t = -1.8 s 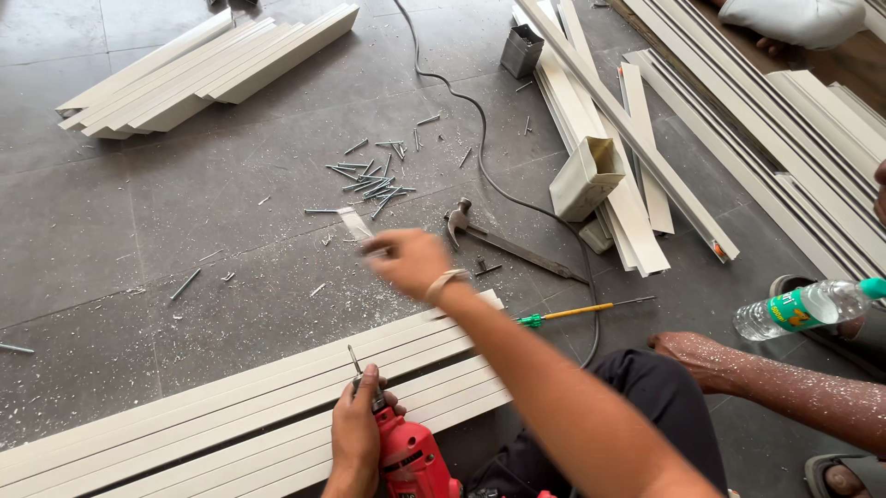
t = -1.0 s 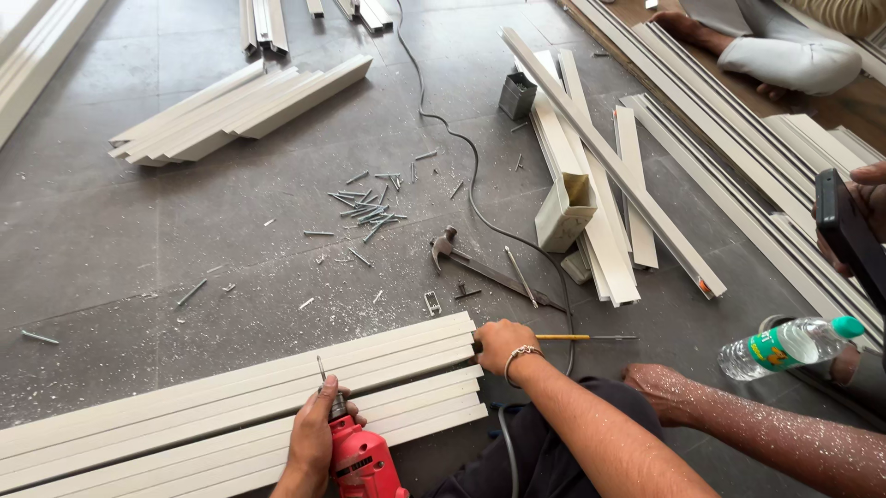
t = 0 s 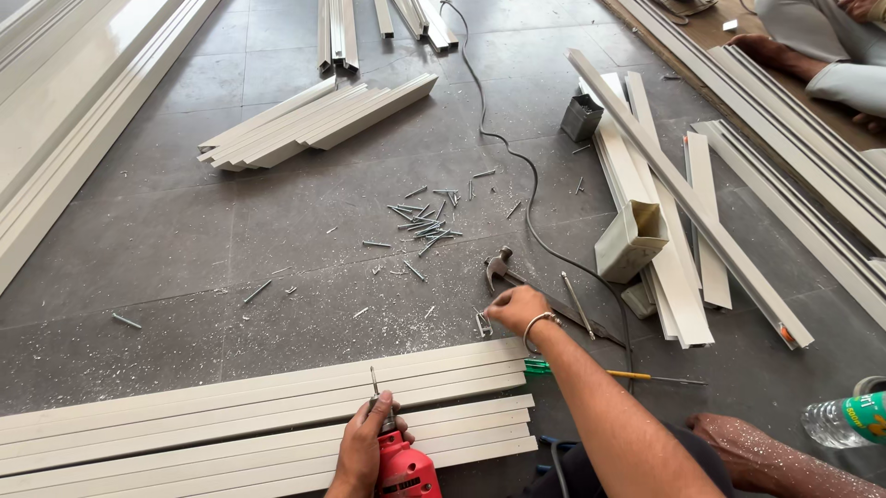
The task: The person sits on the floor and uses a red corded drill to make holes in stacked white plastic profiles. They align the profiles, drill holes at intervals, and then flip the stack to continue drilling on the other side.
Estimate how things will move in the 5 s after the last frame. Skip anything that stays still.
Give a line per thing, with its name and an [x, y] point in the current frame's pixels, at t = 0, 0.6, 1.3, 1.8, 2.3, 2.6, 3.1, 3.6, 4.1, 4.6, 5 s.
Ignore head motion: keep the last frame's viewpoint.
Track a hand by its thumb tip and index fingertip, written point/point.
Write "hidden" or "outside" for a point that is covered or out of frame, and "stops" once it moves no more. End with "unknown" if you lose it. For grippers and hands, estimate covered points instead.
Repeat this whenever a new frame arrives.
red corded drill: [403, 466] [418, 451] [581, 321] [596, 307] [619, 374] [607, 390] [600, 393] [602, 392] [577, 391] [565, 387] [563, 396]
bunch of three white plastic profiles: [298, 466] [298, 466] [291, 470] [284, 435] [305, 425] [304, 430] [301, 436] [299, 436] [301, 435] [308, 430] [299, 435]
single white plastic profile: [284, 441] [284, 441] [279, 441] [280, 408] [302, 398] [303, 404] [299, 409] [297, 410] [298, 408] [301, 402] [295, 406]
bunch of four white plastic profiles: [263, 403] [263, 403] [263, 403] [278, 380] [300, 371] [302, 374] [297, 379] [296, 377] [294, 372] [286, 357] [281, 362]
left hand: [383, 391]/[398, 408] [367, 365]/[375, 388] [395, 477]/[421, 389] [401, 447]/[414, 377] [438, 440]/[435, 361] [436, 440]/[434, 362] [437, 442]/[436, 367] [435, 443]/[437, 366] [435, 443]/[445, 364] stops
right hand: [484, 313]/[492, 308] [444, 487]/[420, 448] [569, 386]/[618, 322] [599, 368]/[623, 296] [678, 422]/[625, 339] [652, 431]/[592, 353] [639, 433]/[598, 356] [651, 432]/[606, 362] [605, 437]/[567, 359] [608, 426]/[549, 366] [630, 428]/[540, 375]

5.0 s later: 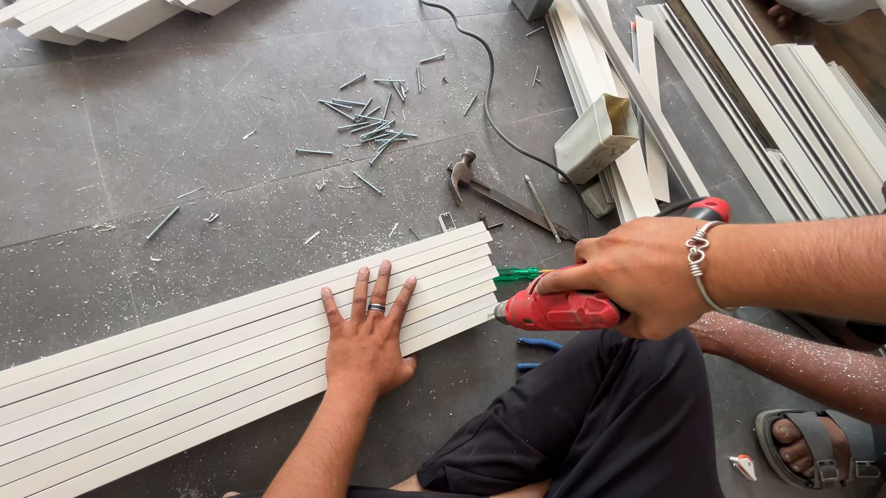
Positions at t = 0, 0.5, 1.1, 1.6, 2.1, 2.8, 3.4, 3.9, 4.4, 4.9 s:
red corded drill: [561, 308] [552, 301] [547, 302] [536, 301] [560, 283] [552, 273] [540, 283] [532, 281] [529, 278] [516, 280]
bunch of three white plastic profiles: [263, 389] [255, 394] [253, 397] [245, 400] [243, 395] [250, 391] [251, 393] [245, 392] [243, 396] [236, 402]
single white plastic profile: [252, 361] [242, 368] [241, 369] [235, 371] [234, 367] [240, 362] [241, 363] [233, 363] [231, 366] [223, 370]
bunch of four white plastic profiles: [244, 324] [235, 327] [233, 329] [229, 329] [227, 326] [231, 323] [230, 323] [224, 322] [221, 325] [215, 327]
left hand: [408, 363]/[412, 283] [407, 364]/[412, 283] [403, 362]/[411, 282] [404, 362]/[409, 279] [411, 354]/[403, 279] [424, 347]/[401, 280] stops
right hand: [631, 331]/[533, 289] [626, 313]/[521, 287] [630, 303]/[525, 303] [601, 302]/[512, 304] [615, 304]/[532, 264] [603, 302]/[539, 249] [595, 298]/[518, 262] [601, 284]/[505, 280] [605, 273]/[512, 285] [581, 276]/[492, 290]

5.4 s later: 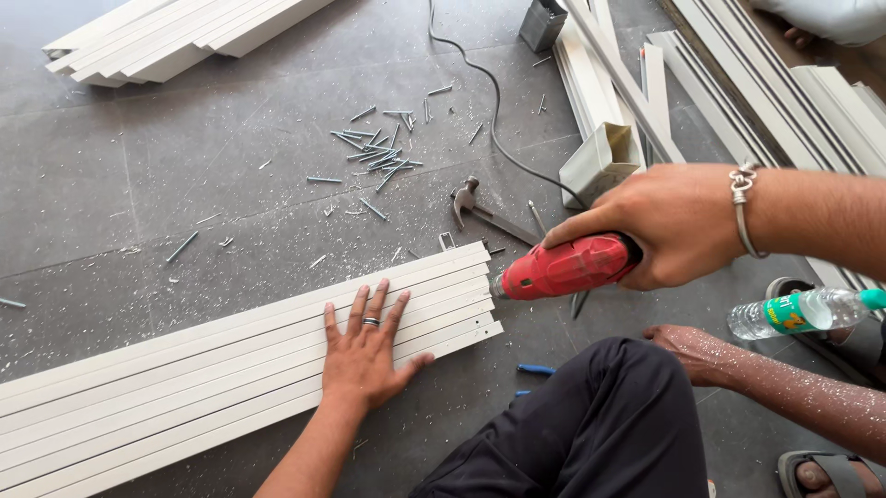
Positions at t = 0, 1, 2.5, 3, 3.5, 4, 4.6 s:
red corded drill: [568, 267] [549, 281] [529, 286] [529, 285] [531, 276] [559, 217] [568, 258]
bunch of three white plastic profiles: [263, 405] [281, 406] [281, 406] [281, 406] [281, 406] [293, 406] [350, 434]
single white plastic profile: [252, 378] [268, 372] [257, 372] [267, 369] [265, 371] [273, 375] [273, 375]
left hand: [435, 355]/[407, 288] [397, 280]/[370, 262] [418, 290]/[384, 263] [418, 289]/[383, 259] [416, 292]/[384, 260] [426, 364]/[401, 325] [400, 454]/[386, 385]
right hand: [627, 286]/[543, 245] [598, 311]/[537, 258] [600, 281]/[510, 294] [599, 266]/[513, 291] [590, 269]/[511, 284] [591, 261]/[568, 196] [570, 300]/[590, 244]

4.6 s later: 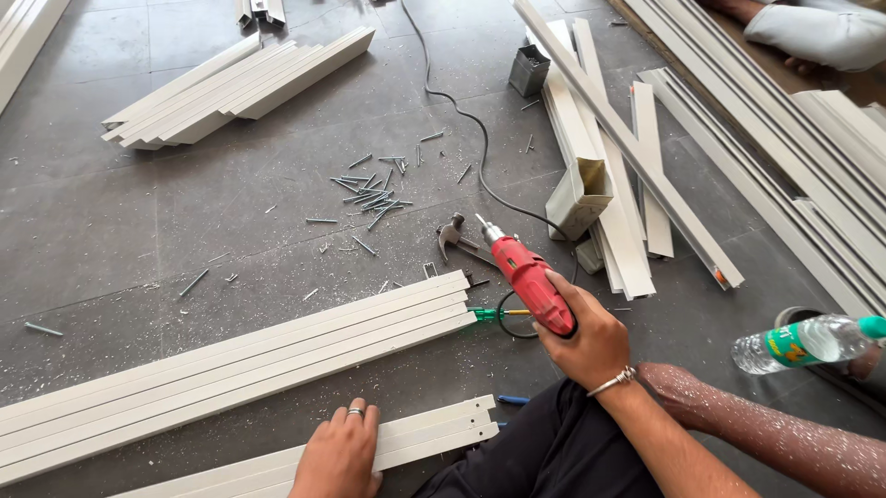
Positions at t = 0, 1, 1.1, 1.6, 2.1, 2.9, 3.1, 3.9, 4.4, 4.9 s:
red corded drill: [532, 284] [531, 345] [535, 346] [516, 351] [532, 360] [532, 360] [525, 361] [510, 363] stops
bunch of three white plastic profiles: [332, 457] [270, 493] stops
single white plastic profile: [246, 387] [247, 426] [252, 423] [421, 379] [447, 375] [240, 434] [233, 435] [227, 436] [218, 436] [226, 435]
left hand: [377, 479]/[367, 408] [419, 395]/[408, 370] [422, 393]/[417, 372] [416, 397]/[412, 367] [420, 387]/[410, 354] [419, 399]/[414, 380] stops
right hand: [538, 324]/[550, 269] [578, 384]/[522, 320] [581, 383]/[524, 320] [555, 386]/[516, 330] [580, 396]/[531, 337] [571, 401]/[525, 331] [562, 401]/[517, 330] [558, 387]/[490, 345] [557, 390]/[493, 339] [556, 386]/[499, 338]

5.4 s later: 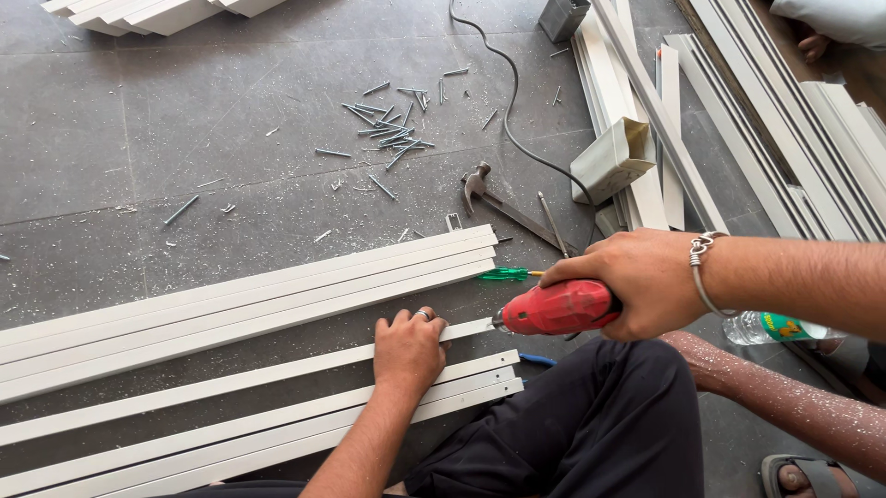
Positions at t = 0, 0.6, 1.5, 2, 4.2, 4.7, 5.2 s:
red corded drill: [559, 307] [559, 314] [551, 313] [550, 304] hidden [605, 257] [544, 289]
right hand: [612, 335]/[540, 283] [629, 333]/[528, 305] [630, 327]/[535, 296] [599, 335]/[539, 282] outside outside [558, 315]/[552, 289]

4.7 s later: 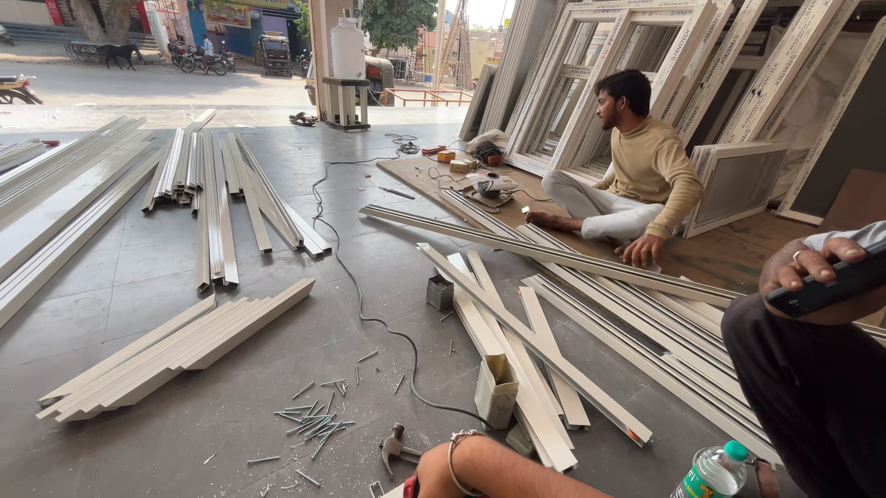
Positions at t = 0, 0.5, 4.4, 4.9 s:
red corded drill: [411, 487] outside outside outside
right hand: [612, 396]/[568, 387] outside outside outside

